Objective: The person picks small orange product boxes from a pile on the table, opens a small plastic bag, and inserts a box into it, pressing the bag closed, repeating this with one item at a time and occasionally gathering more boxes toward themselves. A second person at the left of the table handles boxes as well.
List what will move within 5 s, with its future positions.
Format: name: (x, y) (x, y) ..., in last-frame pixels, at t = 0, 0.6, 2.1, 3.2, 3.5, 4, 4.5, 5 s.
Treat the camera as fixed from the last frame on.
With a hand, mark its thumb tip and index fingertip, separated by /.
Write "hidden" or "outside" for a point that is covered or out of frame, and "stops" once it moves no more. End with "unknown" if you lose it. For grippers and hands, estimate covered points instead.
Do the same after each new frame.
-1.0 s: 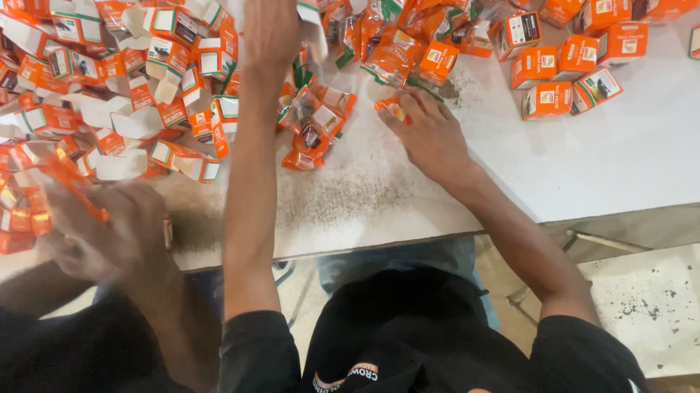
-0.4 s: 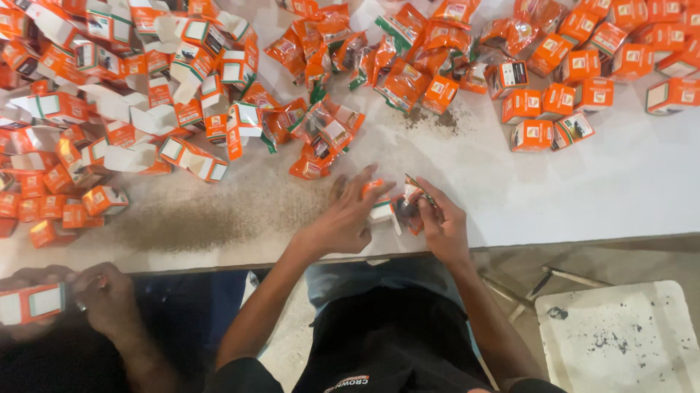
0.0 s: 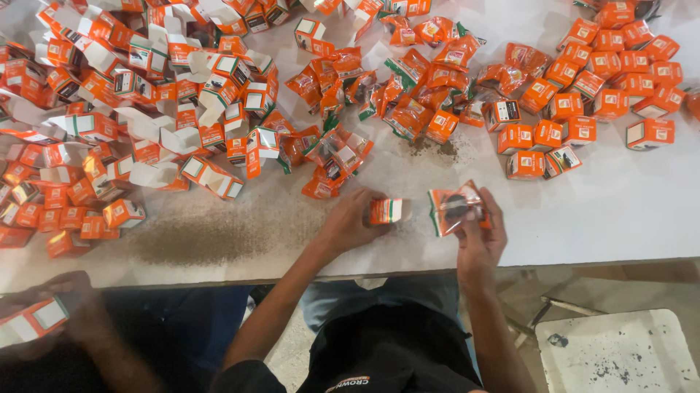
small orange product box: (385, 211) (397, 199) (401, 200) (401, 199) (396, 207) (395, 206) (394, 203) (398, 198)
small orange plastic packet: (457, 209) (402, 211) hidden hidden hidden hidden hidden hidden
left hand: (386, 229)/(381, 199) (399, 231)/(399, 198) (404, 222)/(397, 187) (391, 220)/(394, 207) (388, 220)/(389, 209) (388, 220)/(388, 209) (389, 222)/(386, 214) (383, 223)/(381, 205)
right hand: (468, 215)/(479, 192) (402, 235)/(403, 203) (397, 215)/(397, 195) (400, 221)/(401, 204) (403, 222)/(409, 217) (399, 218)/(397, 207) (403, 224)/(394, 209) (405, 216)/(404, 205)

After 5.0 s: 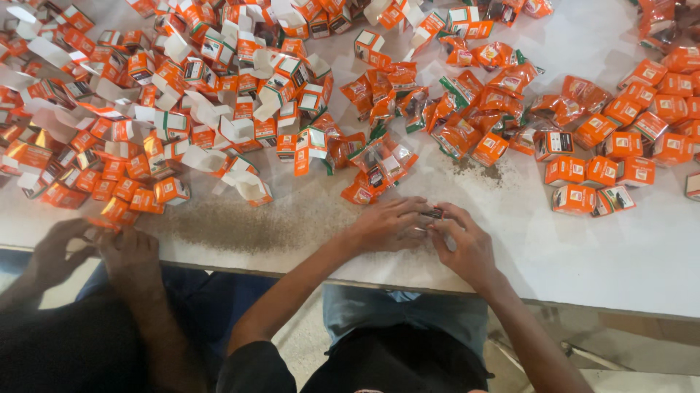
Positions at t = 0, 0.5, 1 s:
small orange product box: (433, 215) (543, 177) (543, 177)
bunch of orange plastic packets: (476, 106) (474, 110) (425, 135)
bunch of open orange boxes: (289, 84) (311, 72) (341, 131)
left hand: (415, 238)/(416, 219) (331, 86)/(306, 67) (361, 149)/(349, 119)
right hand: (438, 234)/(439, 223) (455, 104)/(493, 61) (408, 122)/(416, 86)

